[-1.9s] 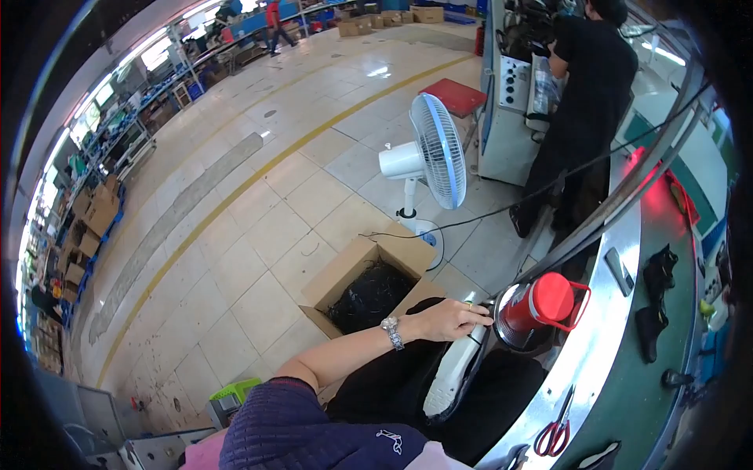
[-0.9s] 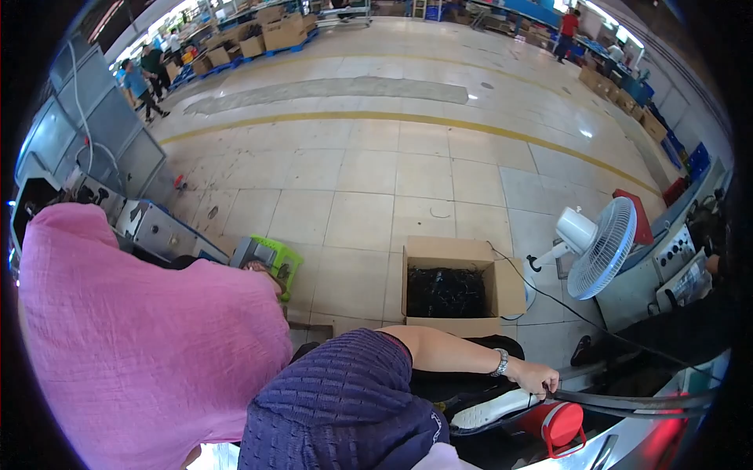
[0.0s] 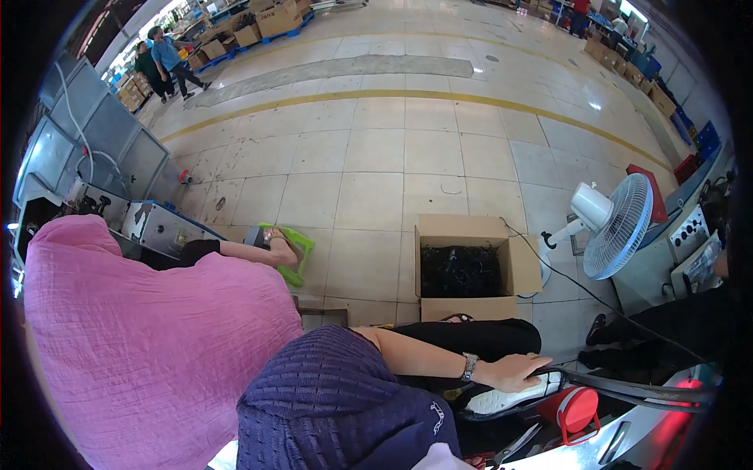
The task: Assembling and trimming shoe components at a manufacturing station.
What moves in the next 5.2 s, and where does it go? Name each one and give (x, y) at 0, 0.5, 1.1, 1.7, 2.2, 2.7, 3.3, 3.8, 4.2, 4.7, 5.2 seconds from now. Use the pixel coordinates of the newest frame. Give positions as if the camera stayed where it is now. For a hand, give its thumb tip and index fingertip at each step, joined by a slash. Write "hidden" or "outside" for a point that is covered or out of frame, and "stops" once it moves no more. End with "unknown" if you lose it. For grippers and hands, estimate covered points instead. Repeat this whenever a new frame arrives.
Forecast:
black shoe on a last with white insole: (512, 396) (514, 397) (514, 397) (514, 397) (501, 390) (498, 396) (506, 396) (535, 411) (542, 402) (536, 405) (524, 411)
red-handled scissors: (506, 452) (501, 445) (504, 444) (508, 441) (518, 432) outside outside stops
green-handled lasting pliers: outside outside outside outside outside outside outside outside outside (561, 465) (546, 458)
left hand: (534, 380)/(548, 355) (481, 164)/(441, 133) (562, 222)/(578, 224) (510, 370)/(513, 370) (519, 396)/(539, 362) (539, 382)/(544, 377) (504, 279)/(510, 250) (533, 434)/(546, 424) (567, 410)/(562, 399) (527, 421)/(567, 407) (509, 424)/(550, 420)
right hand: outside/(477, 464) (475, 451)/(457, 449) outside/(461, 461) (507, 445)/(470, 426) (513, 432)/(477, 429) outside outside outside outside (532, 453)/(550, 438) (507, 450)/(530, 444)

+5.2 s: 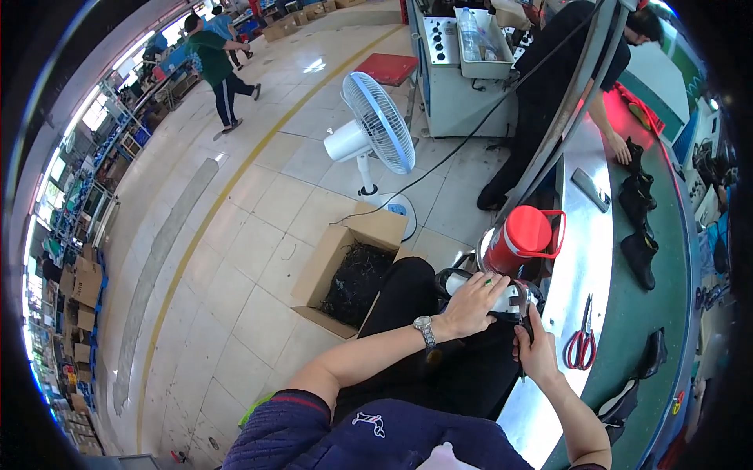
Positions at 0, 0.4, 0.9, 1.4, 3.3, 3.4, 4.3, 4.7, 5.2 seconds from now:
black shoe on a last with white insole: (492, 295) (485, 281) (490, 286) (498, 286) (494, 280) stops
green-handled lasting pliers: (521, 318) (558, 269) (555, 288) (533, 302) (507, 280) (507, 281) (491, 271) (492, 277) (489, 282)
left hand: (491, 318)/(508, 278) (487, 303)/(501, 269) (497, 306)/(510, 275) (503, 311)/(509, 279) (492, 294)/(496, 271) (492, 294)/(496, 271) (478, 303)/(482, 271) (438, 398)/(449, 388) outside
right hand: (517, 331)/(527, 304) (547, 289)/(548, 254) (543, 298)/(546, 273) (539, 303)/(547, 276) (521, 299)/(528, 264) (521, 300)/(527, 266) (506, 300)/(509, 260) (500, 300)/(507, 265) (499, 300)/(508, 267)

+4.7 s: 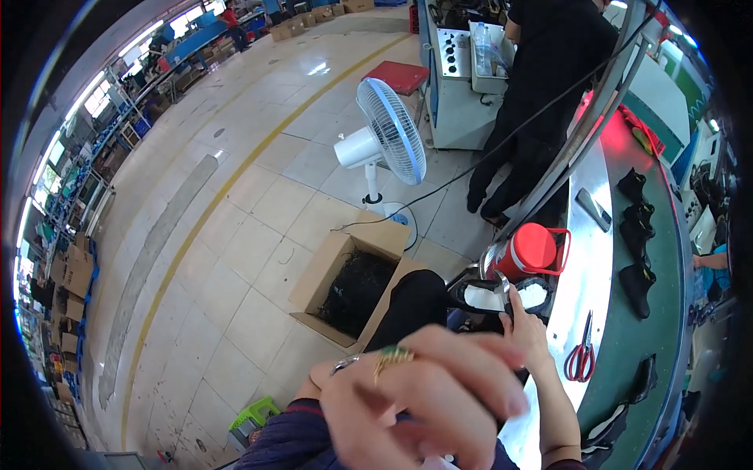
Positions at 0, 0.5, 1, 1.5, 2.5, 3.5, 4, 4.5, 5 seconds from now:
black shoe on a last with white insole: (499, 296) (499, 296) (499, 296) (499, 296) (499, 296) (500, 293) (489, 317) (438, 320) (455, 334)
green-handled lasting pliers: (508, 301) (505, 301) (508, 299) (507, 301) (499, 303) (501, 289) (525, 293) (470, 345) (456, 341)
left hand: (493, 428)/(510, 420) outside outside outside outside (462, 307)/(474, 282) (456, 323)/(477, 276) (420, 314)/(412, 316) (431, 338)/(434, 326)
right hand: (505, 318)/(513, 285) (504, 318)/(513, 287) (505, 315)/(515, 284) (506, 317)/(515, 286) (507, 311)/(515, 280) (504, 308)/(515, 274) (521, 313)/(528, 284) (474, 364)/(472, 331) (470, 360)/(453, 327)

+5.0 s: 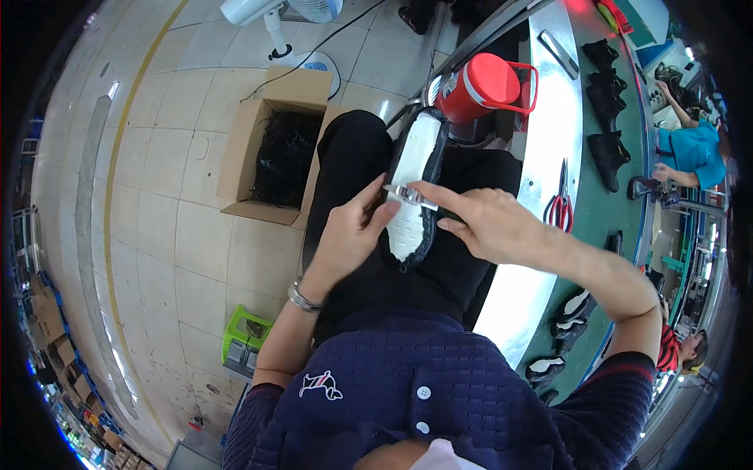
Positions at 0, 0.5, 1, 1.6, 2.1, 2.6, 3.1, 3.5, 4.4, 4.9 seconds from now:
green-handled lasting pliers: (424, 201) (419, 159) (421, 149) (427, 181) (425, 226) (406, 174) (407, 184) (396, 222) (395, 176) (448, 145)
left hand: (388, 201)/(387, 183) (411, 166)/(404, 144) (410, 171)/(403, 143) (400, 188)/(396, 157) (385, 184)/(401, 167) (400, 207)/(398, 167) (379, 200)/(402, 187) (407, 247)/(406, 209) (405, 262)/(414, 232) (410, 172)/(401, 153)
right hand: (447, 225)/(416, 183) (462, 182)/(424, 136) (444, 166)/(417, 122) (450, 203)/(427, 168) (445, 234)/(407, 211) (432, 196)/(391, 155) (432, 213)/(410, 160) (438, 234)/(382, 199) (429, 206)/(395, 153) (455, 178)/(454, 127)

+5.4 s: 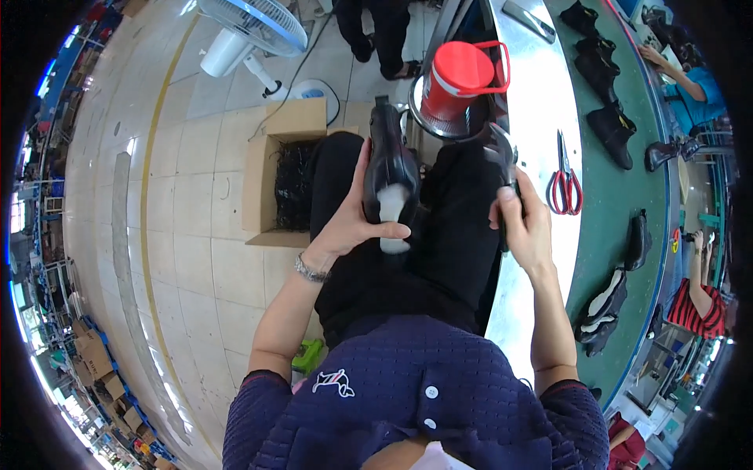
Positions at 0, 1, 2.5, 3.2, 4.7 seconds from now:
black shoe on a last with white insole: (391, 176) (488, 203) (617, 272) stops
black shoe on a last with white insole: (638, 241) (638, 241) (608, 149) (440, 207) (387, 185)
green-handled lasting pliers: (506, 176) (533, 240) (533, 240) hidden (441, 159)
left hand: (409, 232)/(374, 147) (467, 258)/(469, 176) (426, 229)/(432, 202) (435, 269)/(429, 161) (383, 137)/(372, 121)
right hand: (504, 188)/(503, 166) (506, 263)/(529, 209) (628, 143)/(626, 146) (474, 147)/(463, 144) (444, 188)/(440, 139)

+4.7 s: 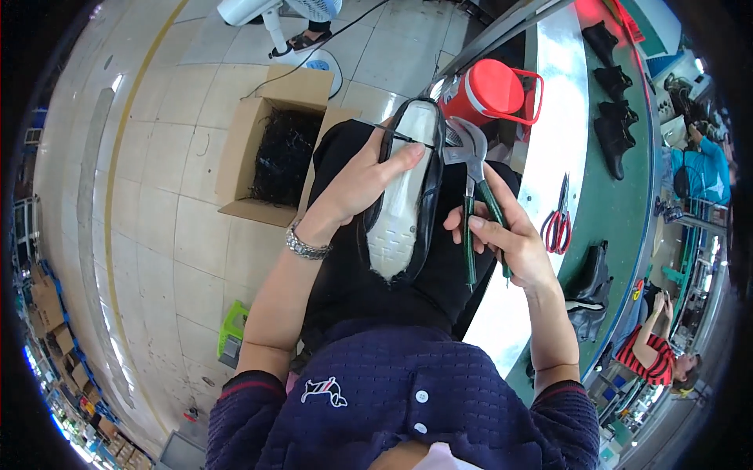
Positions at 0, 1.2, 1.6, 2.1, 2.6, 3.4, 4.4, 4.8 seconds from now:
black shoe on a last with white insole: (402, 192) (408, 210) (410, 206) stops
green-handled lasting pliers: (476, 188) (450, 189) (460, 192) (461, 178) (452, 183) (444, 144) (528, 226) (512, 280)
left hand: (424, 148)/(404, 120) (408, 135)/(415, 124) (411, 133)/(414, 117) (409, 131)/(409, 121) (412, 131)/(413, 122) (414, 130)/(416, 121) (395, 123)/(396, 101) outside
right hand: (474, 219)/(475, 163) (446, 203)/(451, 163) (457, 211)/(459, 164) (466, 200)/(464, 158) (448, 191)/(451, 156) (453, 176)/(451, 123) (506, 245)/(531, 216) (537, 267)/(549, 256)

